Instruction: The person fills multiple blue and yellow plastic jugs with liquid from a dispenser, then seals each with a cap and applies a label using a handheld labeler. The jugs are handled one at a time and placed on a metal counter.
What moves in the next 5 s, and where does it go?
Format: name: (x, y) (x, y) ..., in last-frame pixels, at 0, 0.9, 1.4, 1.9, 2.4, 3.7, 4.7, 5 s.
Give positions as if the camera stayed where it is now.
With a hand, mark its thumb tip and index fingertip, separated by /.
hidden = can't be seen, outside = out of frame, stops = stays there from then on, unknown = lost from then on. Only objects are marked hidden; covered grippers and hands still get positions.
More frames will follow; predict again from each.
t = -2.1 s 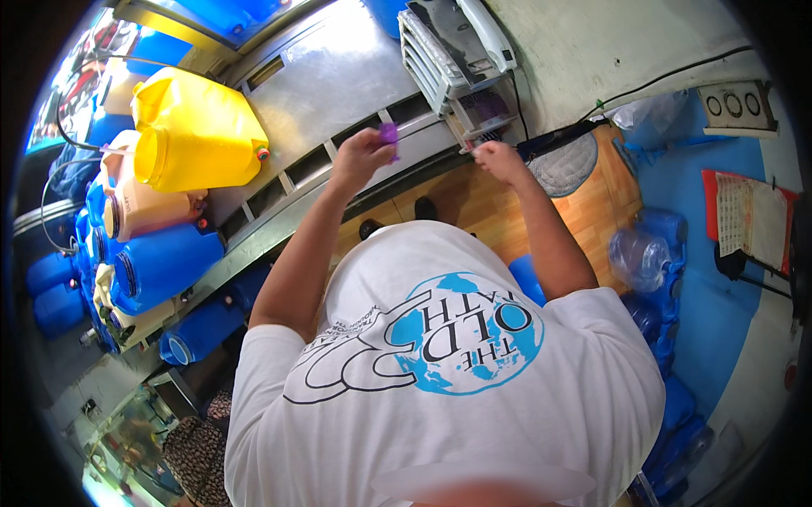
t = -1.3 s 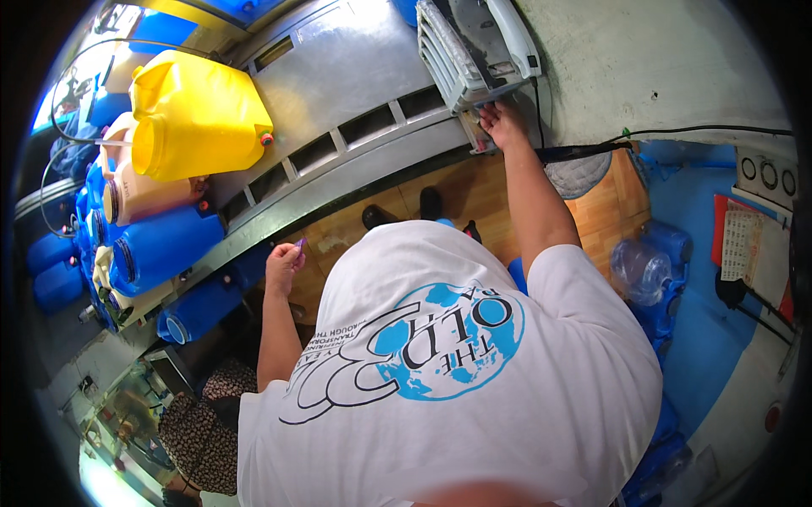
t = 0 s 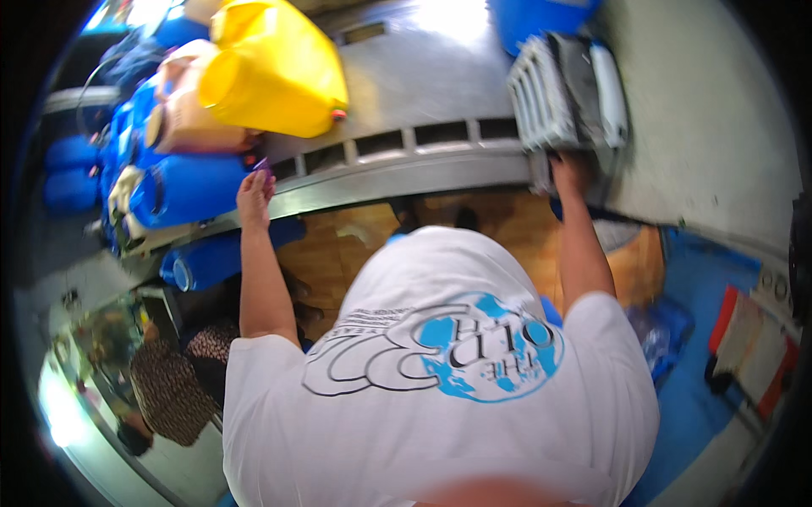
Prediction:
small purple plastic seal: (263, 167) (204, 52) (286, 172) (339, 160) (398, 150) (349, 152) (332, 140) (346, 136)
purple printed plastic seal: hidden hidden (570, 176) (567, 169) (531, 152) (368, 144) (345, 123) (346, 123)
left hand: (261, 173)/(258, 172) (212, 55)/(213, 54) (291, 174)/(285, 166) (343, 167)/(347, 164) (413, 153)/(408, 155) (355, 147)/(359, 148) (342, 138)/(344, 140) (352, 131)/(353, 132)
right hand: (551, 157)/(557, 146) (577, 172)/(586, 169) (580, 179)/(586, 177) (582, 174)/(584, 170) (549, 155)/(550, 149) (372, 144)/(377, 140) (337, 126)/(341, 127) (344, 132)/(349, 123)

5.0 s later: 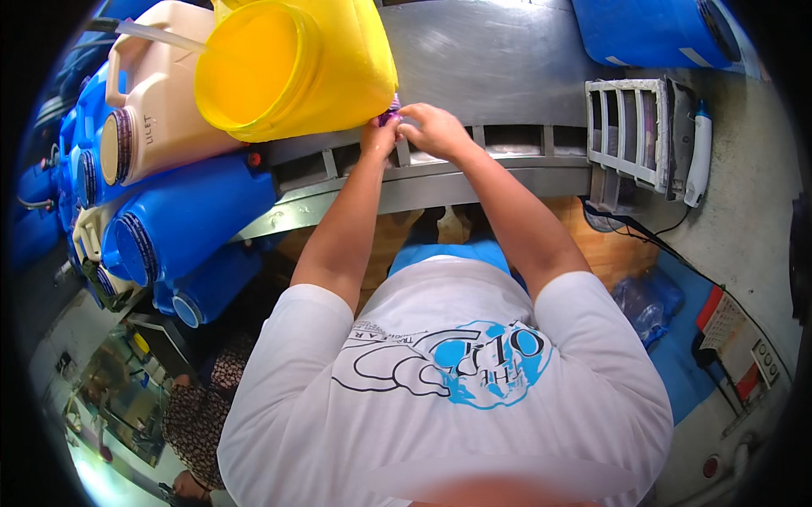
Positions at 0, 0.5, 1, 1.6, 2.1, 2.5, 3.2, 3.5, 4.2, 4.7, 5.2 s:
small purple plastic seal: (383, 119) (380, 143) (416, 150) (387, 152) (386, 149) (388, 141) (384, 127) (385, 128) (386, 128) (384, 130) (378, 148)
white heat gun with blue nozzle: (699, 156) (699, 156) (692, 152) (539, 150) (507, 152) (492, 153) (459, 141) (451, 132) (449, 127) (454, 127) (452, 133)
left hand: (392, 114)/(392, 115) (380, 133)/(389, 138) (420, 134)/(414, 127) (370, 128)/(383, 126) (372, 125)/(381, 128) (372, 113)/(390, 121) (372, 100)/(385, 103) (371, 100)/(384, 105) (370, 100)/(384, 107) (369, 101)/(385, 107) (362, 119)/(378, 125)
right hand: (404, 126)/(405, 112) (681, 178)/(701, 174) (677, 177)/(684, 168) (556, 195)/(547, 162) (521, 188)/(515, 160) (508, 190)/(501, 162) (489, 166)/(464, 145) (476, 151)/(459, 133) (469, 157)/(463, 131) (476, 156)/(468, 129) (475, 162)/(466, 134)

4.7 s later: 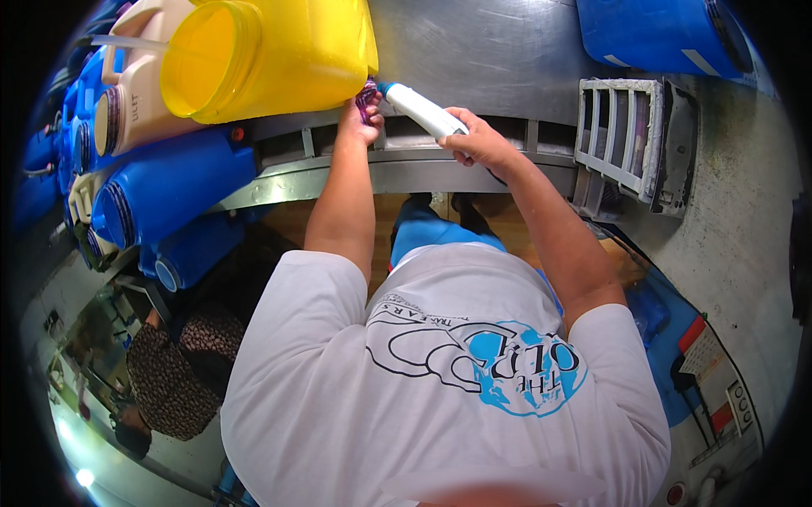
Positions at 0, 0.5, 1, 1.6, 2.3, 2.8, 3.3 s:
small purple plastic seal: (364, 113) (358, 130) (346, 203) (304, 243) (278, 281) (283, 267) (300, 284)
white heat gun with blue nozzle: (425, 113) (424, 120) (410, 118) (395, 134) (376, 135) (385, 123) (406, 84)
left hand: (352, 83)/(368, 90) (342, 101)/(360, 107) (336, 175)/(347, 179) (301, 223)/(306, 223) (273, 263)/(279, 264) (276, 250)/(282, 249) (292, 268)/(297, 269)
right hand: (442, 143)/(441, 116) (443, 150)/(441, 122) (431, 154)/(432, 117) (402, 175)/(418, 139) (374, 176)/(395, 146) (382, 162)/(408, 127) (421, 97)/(421, 76)

